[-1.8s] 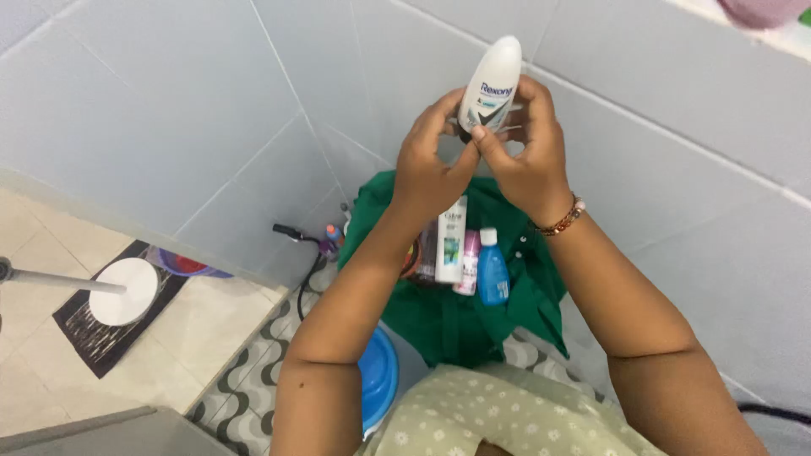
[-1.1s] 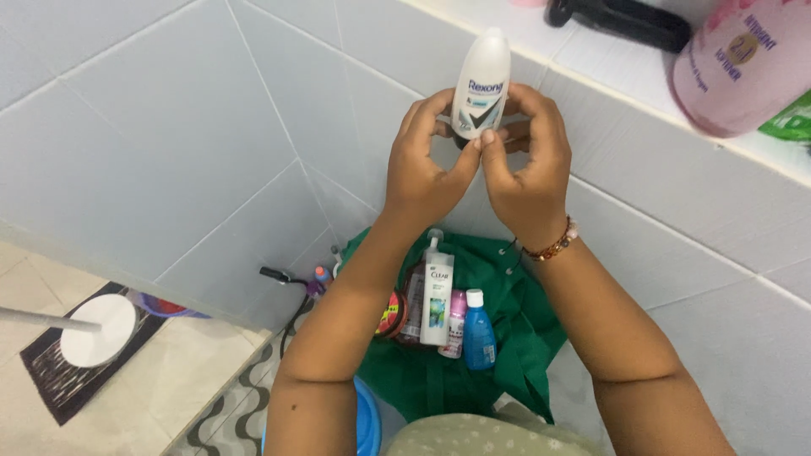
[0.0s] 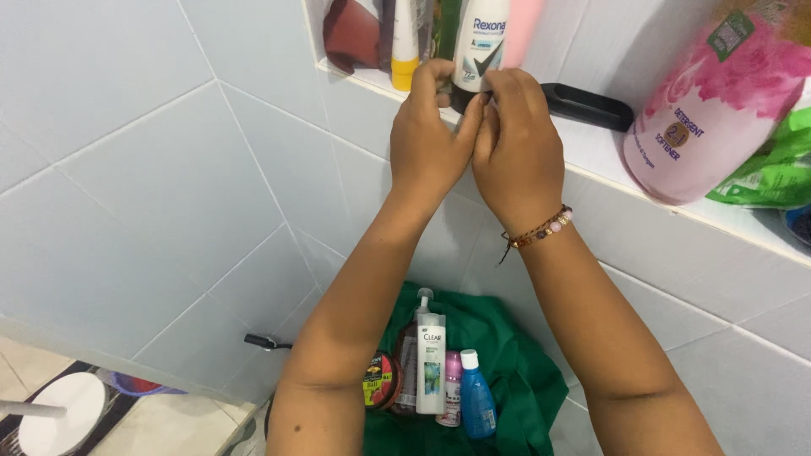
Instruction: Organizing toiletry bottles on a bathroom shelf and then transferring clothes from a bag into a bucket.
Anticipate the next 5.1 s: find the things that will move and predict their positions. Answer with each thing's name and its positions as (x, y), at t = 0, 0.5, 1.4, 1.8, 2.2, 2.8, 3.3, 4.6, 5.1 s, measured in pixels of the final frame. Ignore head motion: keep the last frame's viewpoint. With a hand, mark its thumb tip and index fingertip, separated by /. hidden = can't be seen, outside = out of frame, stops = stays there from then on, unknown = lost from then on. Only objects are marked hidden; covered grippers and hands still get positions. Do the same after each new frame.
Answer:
white Rexona roll-on deodorant: (482, 44) (477, 43) (451, 32) (456, 30) (452, 35) (483, 34) stops
white Clear shampoo bottle: (431, 364) (431, 364) (431, 364) (431, 364) (431, 364) (431, 364) (431, 364) (420, 334) (448, 256)
white tube with yellow cap: (404, 48) (404, 48) (417, 35) (419, 38) (419, 47) (443, 52) stops
left hand: (483, 98)/(451, 67) (418, 77)/(387, 40) (416, 56)/(408, 31) (425, 54)/(407, 22) (429, 68)/(410, 39) (511, 114)/(512, 92) (465, 236)/(470, 222) (416, 352)/(396, 320) (443, 290)/(422, 247)
right hand: (489, 107)/(490, 75) (470, 109)/(490, 58) (443, 96)/(478, 75) (445, 87)/(468, 92) (448, 92)/(465, 93) (524, 127)/(520, 114) (495, 290)/(477, 276) (426, 368)/(423, 347) (460, 318)/(464, 287)

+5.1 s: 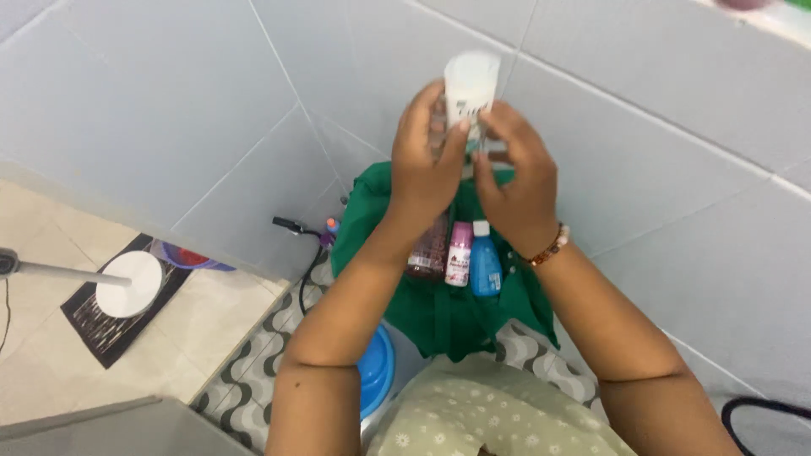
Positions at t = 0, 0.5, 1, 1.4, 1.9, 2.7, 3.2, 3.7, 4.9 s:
white Clear shampoo bottle: (469, 104) outside outside outside outside stops
round red jar with yellow and black label: (401, 238) (401, 238) (401, 238) (401, 238) (401, 238) (401, 238) (411, 241) (434, 210) (600, 18)
left hand: (463, 124)/(443, 82) outside outside outside outside (406, 217)/(394, 205) (412, 262)/(397, 222) (434, 230)/(421, 196) (585, 37)/outside
right hand: (479, 152)/(484, 114) outside outside outside outside (445, 228)/(449, 225) (423, 260)/(417, 220) (440, 229)/(442, 186) (635, 63)/outside

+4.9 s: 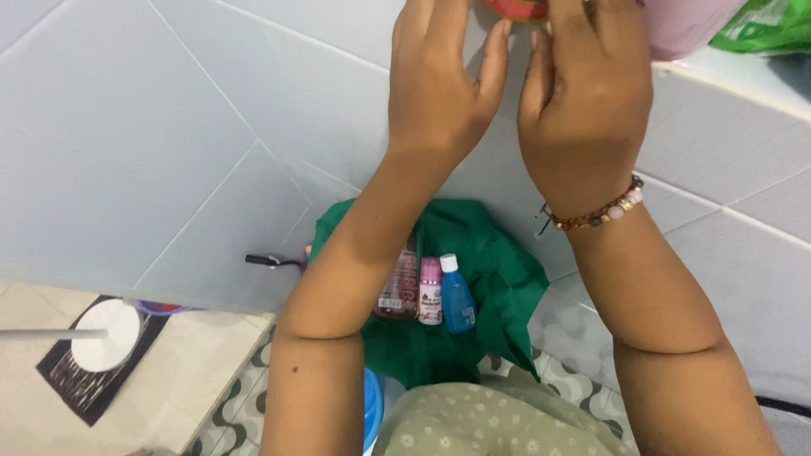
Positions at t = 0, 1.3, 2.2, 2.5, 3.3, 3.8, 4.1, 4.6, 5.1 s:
round red jar with yellow and black label: (517, 6) hidden outside outside outside outside outside outside outside
clear pink pump bottle: (400, 276) (411, 223) outside outside outside outside outside outside outside
left hand: (504, 27)/outside (421, 232)/(393, 223) (486, 32)/outside outside outside outside outside outside outside
right hand: (551, 49)/outside (426, 237)/(416, 226) (456, 111)/(497, 25) (500, 11)/outside outside outside outside outside outside

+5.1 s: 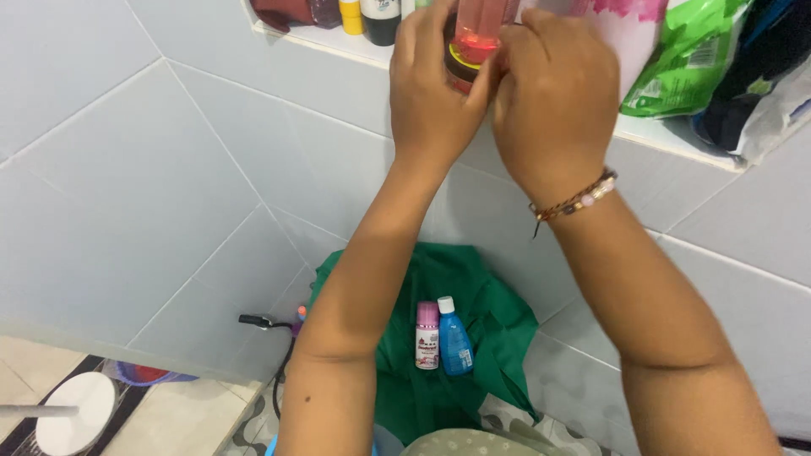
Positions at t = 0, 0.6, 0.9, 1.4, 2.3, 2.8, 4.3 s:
round red jar with yellow and black label: (471, 66) (495, 49) (500, 43) (497, 44) (531, 37) (529, 33) (514, 26)
clear pink pump bottle: (482, 20) outside outside outside outside outside outside
black handled grooming tool: hidden hidden hidden hidden outside outside (553, 35)
left hand: (495, 54)/outside (522, 13)/outside (530, 5)/outside (527, 5)/outside (524, 7)/outside outside outside
right hand: (521, 65)/(512, 32) (536, 23)/(557, 13) (545, 30)/(567, 12) (539, 53)/(572, 22) outside outside (527, 104)/(530, 74)

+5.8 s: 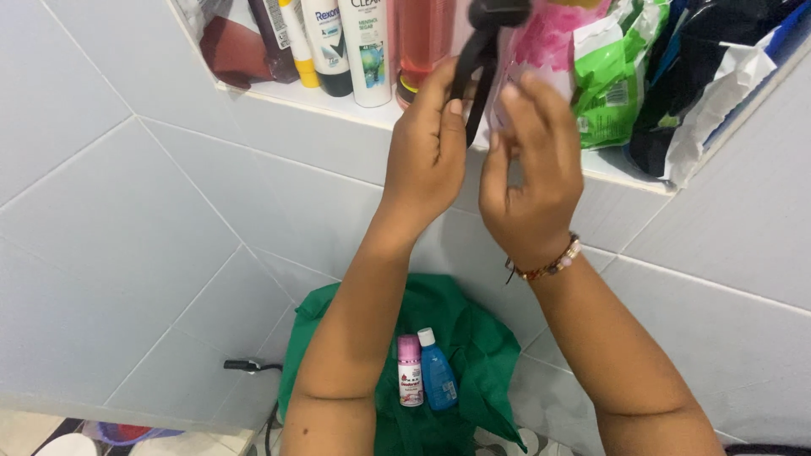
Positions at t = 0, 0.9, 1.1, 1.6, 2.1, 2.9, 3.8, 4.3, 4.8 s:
black handled grooming tool: (482, 61) (474, 36) (476, 30) (493, 3) outside (478, 8) hidden hidden (477, 30)
left hand: (453, 98)/(456, 62) (430, 68)/(411, 31) (443, 77)/(403, 29) (432, 64)/(411, 18) (452, 63)/(410, 21) (450, 64)/(405, 21) (440, 77)/(403, 31) (431, 80)/(396, 37) (430, 76)/(386, 44)
right hand: (503, 133)/(508, 90) (463, 76)/(483, 42) (467, 55)/(484, 23) outside (482, 6)/outside (476, 7)/outside (477, 13)/outside (479, 17)/outside (461, 61)/(459, 13)

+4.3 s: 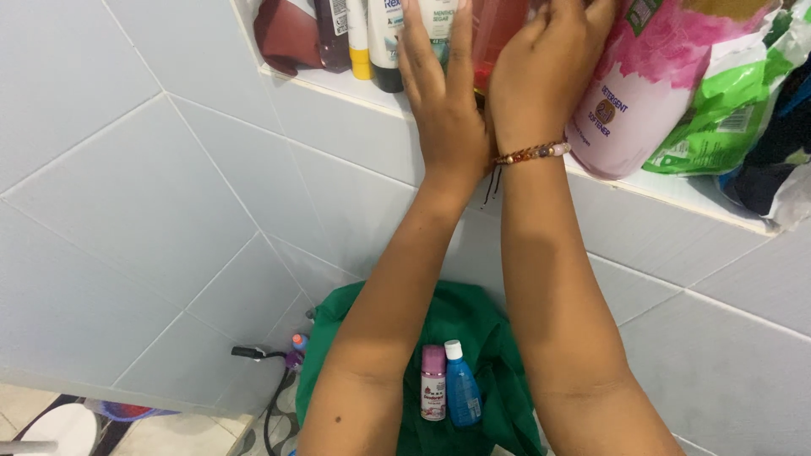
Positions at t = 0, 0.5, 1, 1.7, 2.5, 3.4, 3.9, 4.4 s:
black handled grooming tool: hidden (550, 18) (530, 32) hidden hidden hidden hidden hidden
small pink deodorant bottle: (433, 383) (433, 383) (433, 383) (433, 383) (425, 335) (422, 185) (434, 123) (443, 115)
small blue bottle with white cap: (463, 386) (463, 386) (463, 386) (463, 386) (446, 340) (479, 178) (471, 120) (487, 100)
left hand: (488, 69)/(462, 17) (490, 65)/(451, 23) (477, 121)/(466, 86) (439, 248)/(436, 222) (436, 361)/(411, 322) (437, 176)/(412, 146) (440, 131)/(426, 93) (448, 133)/(424, 85)
right hand: (552, 4)/outside (525, 51)/outside (496, 116)/(480, 81) (467, 249)/(447, 235) (443, 367)/(454, 316) (474, 184)/(516, 139) (475, 140)/(499, 100) (479, 149)/(470, 127)

